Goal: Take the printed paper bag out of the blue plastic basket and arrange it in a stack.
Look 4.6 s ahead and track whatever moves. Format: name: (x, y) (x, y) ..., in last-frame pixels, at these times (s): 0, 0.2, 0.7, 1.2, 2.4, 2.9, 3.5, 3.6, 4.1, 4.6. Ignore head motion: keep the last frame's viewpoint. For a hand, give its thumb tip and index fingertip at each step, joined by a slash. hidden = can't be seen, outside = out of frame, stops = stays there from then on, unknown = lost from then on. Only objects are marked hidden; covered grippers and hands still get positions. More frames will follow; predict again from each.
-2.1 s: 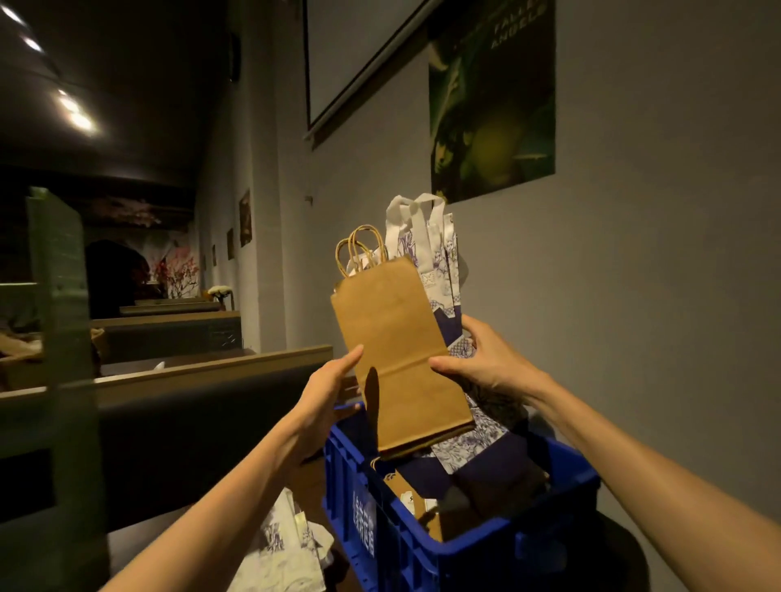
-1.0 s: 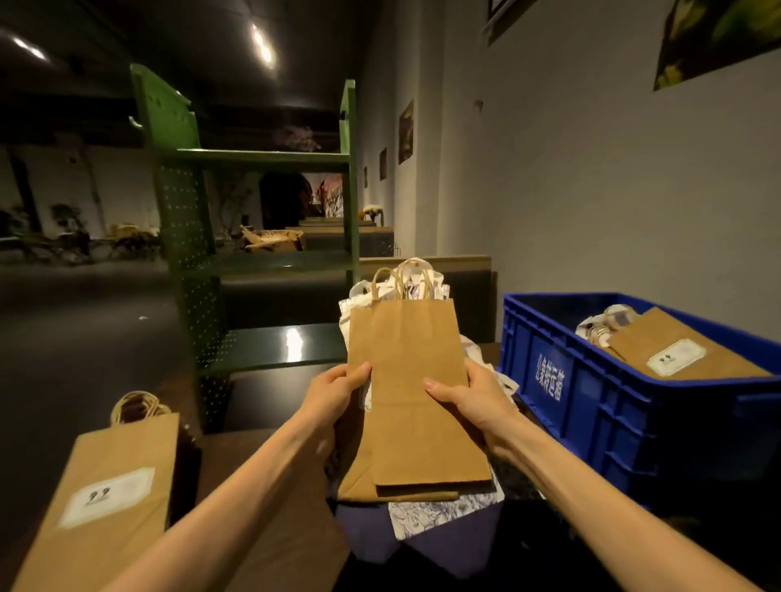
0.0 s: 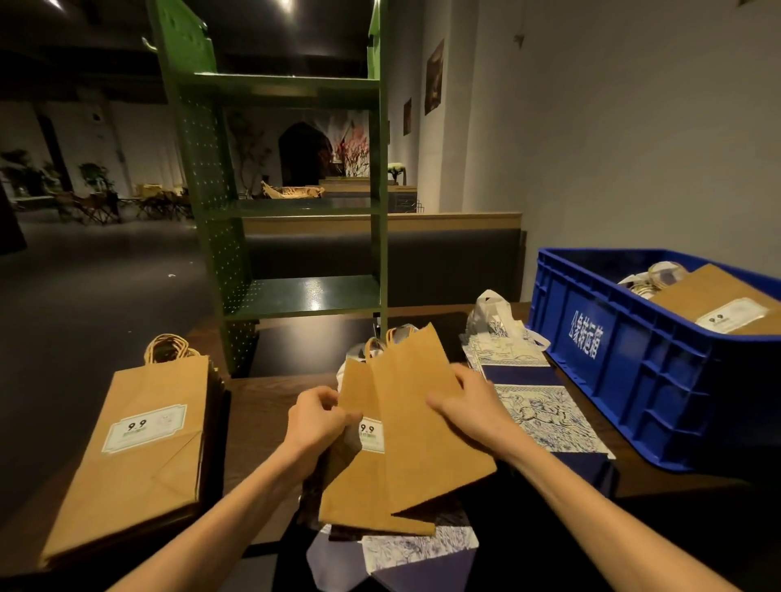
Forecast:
bunch of brown paper bags: (400, 430) (398, 391) (385, 345) (380, 344) (171, 435) (172, 437) (150, 435) stops
bunch of blue-and-white printed bags: (403, 544) (403, 544) (403, 544) (403, 544) (403, 544) (403, 544) (373, 461) (380, 460) (391, 451) (399, 296)
left hand: (359, 414)/(349, 409) (356, 364)/(356, 359) (371, 327)/(368, 315) (390, 369)/(386, 363) (151, 426)/(114, 418) (137, 419)/(88, 367) (307, 411)/(300, 381) (327, 424)/(318, 399) (369, 431)/(376, 418) (351, 288)/(355, 280)
right hand: (428, 393)/(431, 379) (434, 323)/(419, 320) (401, 339)/(437, 298) (407, 381)/(410, 357) (158, 425)/(175, 431) (171, 394)/(199, 406) (326, 397)/(346, 397) (346, 413)/(376, 397) (394, 423)/(413, 407) (447, 294)/(461, 280)

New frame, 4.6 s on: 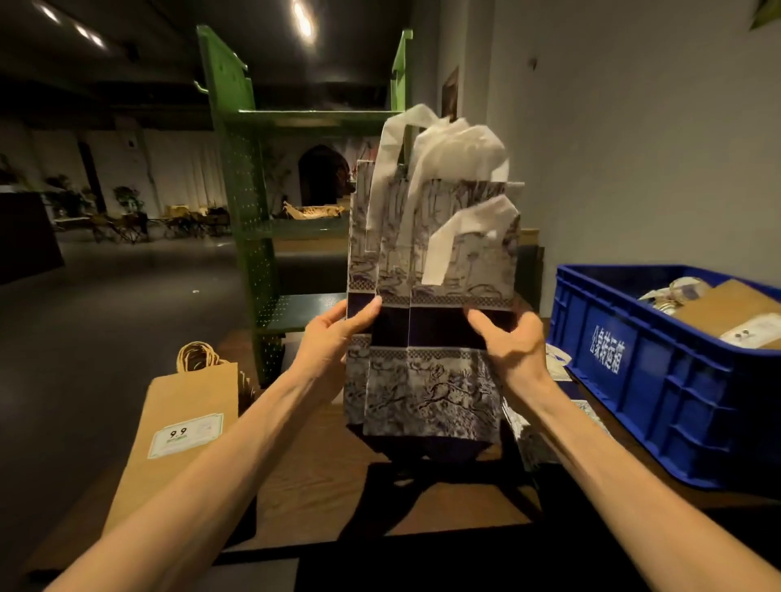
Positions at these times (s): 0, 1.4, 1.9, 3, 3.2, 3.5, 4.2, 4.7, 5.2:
bunch of blue-and-white printed bags: (427, 311) (462, 294) (552, 358) (548, 397) (539, 356) stops
bunch of brown paper bags: (738, 320) (738, 320) (738, 320) (738, 320) (738, 320) (738, 320) (750, 321) outside (752, 243)
bunch of blue-and-white printed bags: hidden hidden hidden hidden hidden hidden hidden (775, 308) (694, 282)
left hand: (381, 304)/(383, 296) (447, 334)/(440, 322) (545, 373)/(535, 362) (548, 359)/(532, 343) (569, 313)/(549, 293) (620, 267)/(611, 252) (677, 311)/(694, 299) (676, 312)/(689, 301) (675, 311)/(686, 303)
right hand: (470, 310)/(483, 296) (482, 329)/(506, 298) (582, 382)/(584, 376) (565, 366)/(580, 361) (582, 308)/(595, 294) (658, 255)/(662, 246) outside outside (770, 261)/(780, 259)

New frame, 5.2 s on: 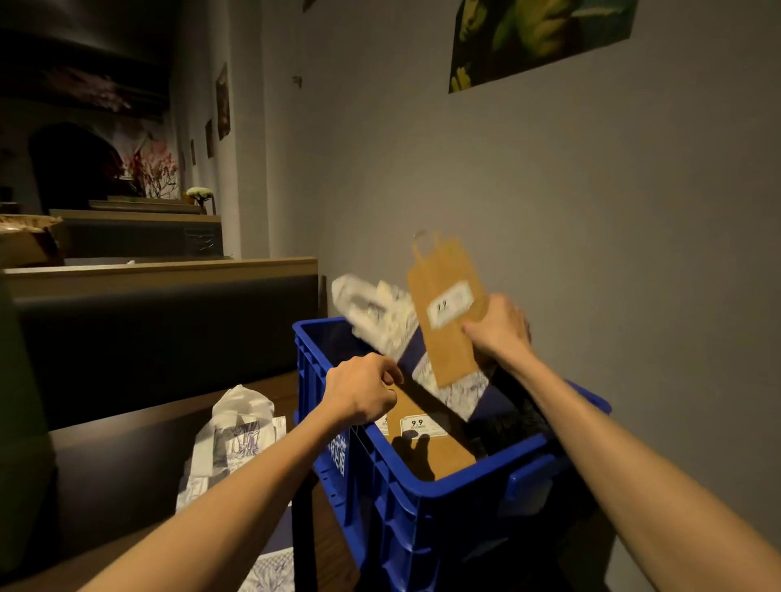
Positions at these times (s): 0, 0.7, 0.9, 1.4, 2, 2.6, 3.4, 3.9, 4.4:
bunch of brown paper bags: (449, 311) (415, 420) (418, 410) (435, 291) (217, 180) outside outside outside outside
bunch of blue-and-white printed bags: hidden hidden (456, 454) (475, 379) (303, 386) outside outside outside outside
bunch of blue-and-white printed bags: (412, 348) (462, 376) stops
left hand: (390, 392)/(403, 378) (393, 392)/(403, 384) (393, 391)/(402, 384) (345, 359)/(365, 349) (207, 190)/(256, 203) outside outside outside outside
right hand: (467, 324)/(474, 321) (435, 446)/(445, 429) (435, 420)/(441, 409) (475, 311)/(473, 285) (341, 256)/(348, 231) (78, 479)/(86, 438) outside outside outside

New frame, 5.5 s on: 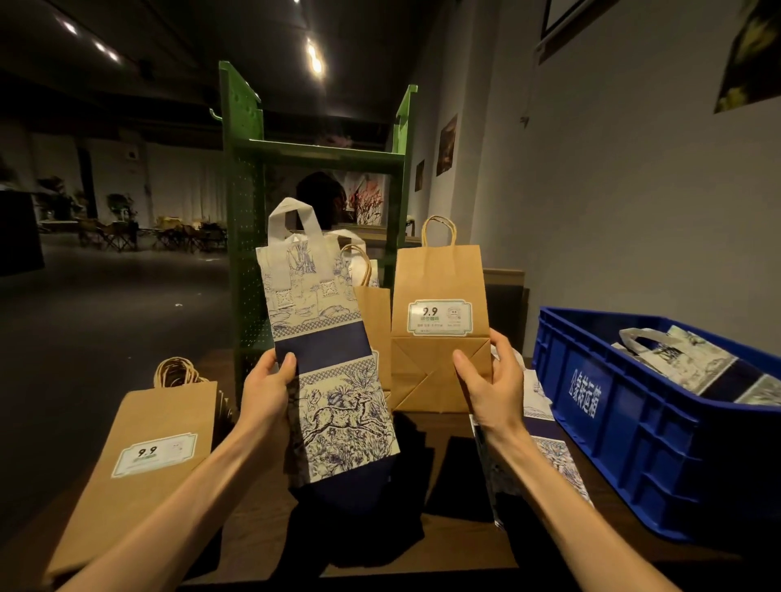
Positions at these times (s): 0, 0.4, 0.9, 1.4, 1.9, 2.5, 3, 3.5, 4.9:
bunch of brown paper bags: (439, 330) (418, 340) (416, 360) (432, 340) (400, 400) (373, 454) (341, 520) (337, 500) (337, 500)
bunch of blue-and-white printed bags: (327, 352) (326, 355) (345, 377) (291, 378) (313, 393) (274, 334) (266, 360) (381, 355) (515, 438)
left hand: (292, 353)/(298, 345) (294, 359)/(302, 348) (314, 378)/(326, 365) (259, 371)/(258, 322) (278, 384)/(300, 361) (227, 337)/(247, 311) (221, 351)/(234, 329) (346, 343)/(352, 328) (500, 437)/(484, 451)
right hand: (454, 353)/(473, 329) (431, 362)/(447, 345) (398, 382)/(405, 375) (433, 370)/(438, 358) (426, 421)/(415, 388) (383, 448)/(384, 414) (348, 477)/(364, 442) (405, 356)/(412, 327) (547, 449)/(548, 451)

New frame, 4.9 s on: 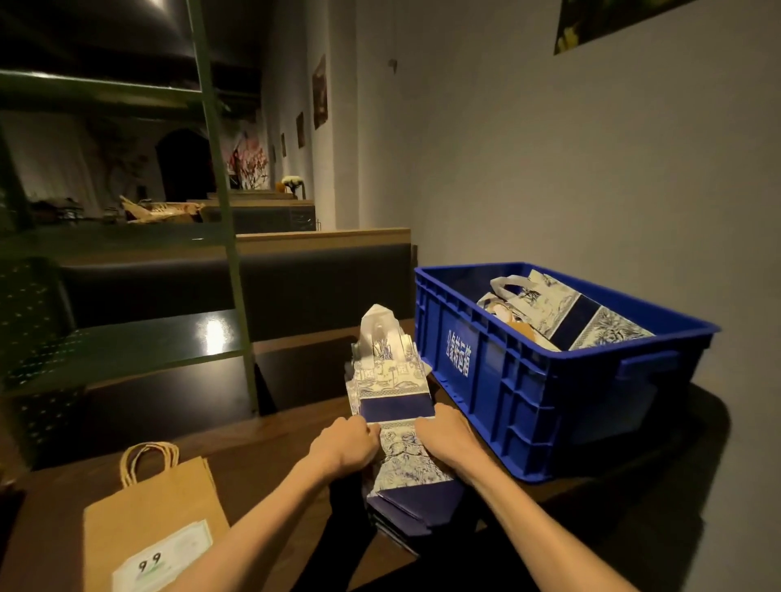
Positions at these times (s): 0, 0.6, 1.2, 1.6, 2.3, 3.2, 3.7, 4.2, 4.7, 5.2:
bunch of blue-and-white printed bags: (398, 413) (415, 393) stops
bunch of brown paper bags: (519, 330) (519, 330) (519, 330) (527, 346) (528, 335) (489, 174) (348, 281) (271, 384) (287, 387) (277, 390)
bunch of blue-and-white printed bags: (574, 320) (574, 320) (573, 320) (579, 309) (565, 296) (482, 60) (292, 139) (166, 273) (158, 278) (173, 283)
left hand: (377, 421)/(364, 437) (431, 303)/(422, 287) (508, 290)/(512, 280) (506, 306)/(513, 298) (504, 307)/(512, 303) (431, 163)/(449, 173) (273, 252)/(282, 251) (193, 334)/(189, 332) (191, 342)/(190, 340) (216, 323)/(212, 326)
right hand: (422, 424)/(426, 423) (456, 300)/(452, 275) (537, 303)/(542, 301) (535, 350)/(556, 344) (521, 334)/(526, 331) (499, 200)/(493, 177) (368, 275)/(373, 260) (304, 362)/(309, 334) (339, 364)/(343, 334) (308, 370)/(319, 331)

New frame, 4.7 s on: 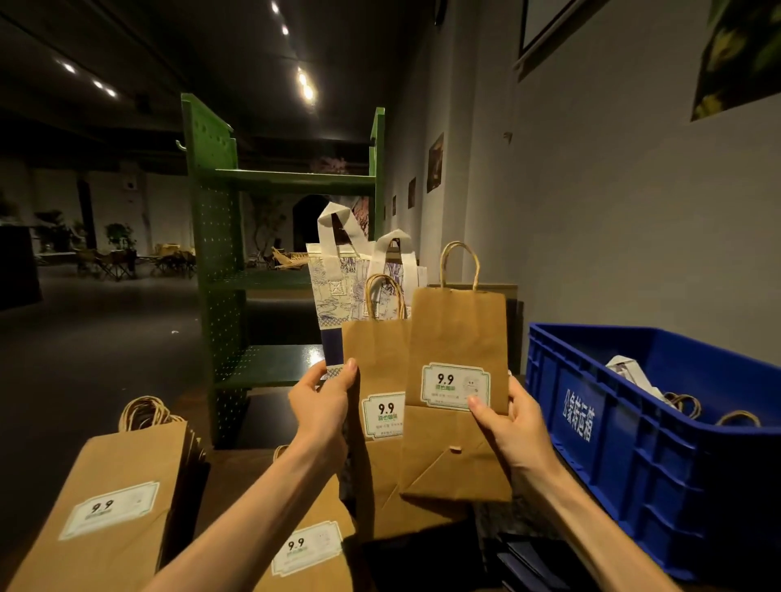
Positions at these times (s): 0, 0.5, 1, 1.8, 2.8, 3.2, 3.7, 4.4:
bunch of brown paper bags: (433, 409) (426, 410) (423, 419) (397, 421) (350, 441) (339, 435) (308, 425) (306, 562)
bunch of blue-and-white printed bags: (344, 311) (355, 315) (351, 319) (302, 321) (249, 344) (230, 359) (183, 362) (127, 379)
left hand: (356, 363)/(354, 362) (378, 350)/(372, 352) (374, 363)/(396, 372) (338, 357)/(368, 371) (298, 380)/(338, 392) (283, 377)/(320, 394) (237, 415)/(238, 428) (164, 406)/(87, 450)
right hand: (468, 400)/(473, 374) (441, 401)/(452, 369) (435, 415)/(449, 387) (418, 417)/(424, 392) (363, 428)/(378, 387) (362, 411)/(372, 377) (337, 416)/(346, 386) (320, 533)/(329, 519)

